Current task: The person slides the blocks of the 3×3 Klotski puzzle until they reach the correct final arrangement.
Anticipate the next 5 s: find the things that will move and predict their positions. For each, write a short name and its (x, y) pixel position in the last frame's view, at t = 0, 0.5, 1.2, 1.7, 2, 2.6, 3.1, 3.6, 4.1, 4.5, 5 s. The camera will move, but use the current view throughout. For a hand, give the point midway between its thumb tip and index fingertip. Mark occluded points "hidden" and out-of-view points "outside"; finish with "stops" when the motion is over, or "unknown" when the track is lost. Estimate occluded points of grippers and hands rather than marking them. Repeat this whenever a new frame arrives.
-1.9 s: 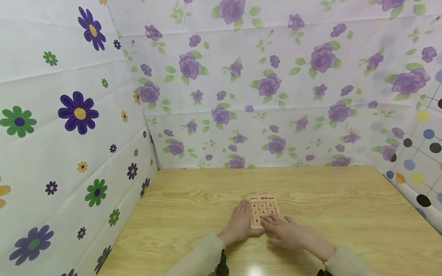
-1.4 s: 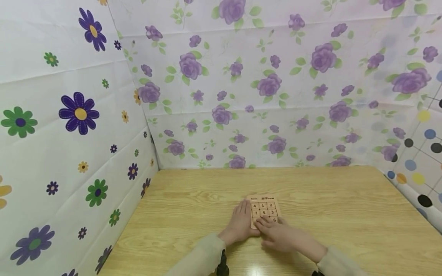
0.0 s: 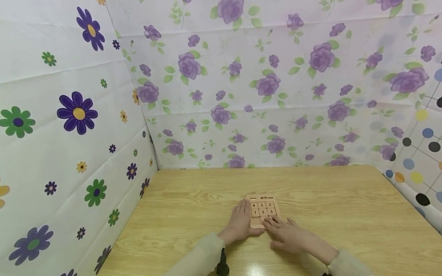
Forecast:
right hand: (262, 230) (260, 226) (250, 219) (251, 222) (252, 224) (253, 228) (252, 228) (250, 221) (249, 216) stops

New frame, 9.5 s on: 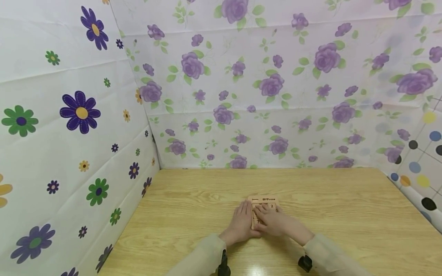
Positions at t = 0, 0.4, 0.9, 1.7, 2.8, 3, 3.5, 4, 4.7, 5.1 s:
right hand: (250, 214) (250, 214) (260, 212) (263, 213) (260, 213) (265, 215) (269, 221) (268, 218) (267, 215) unknown

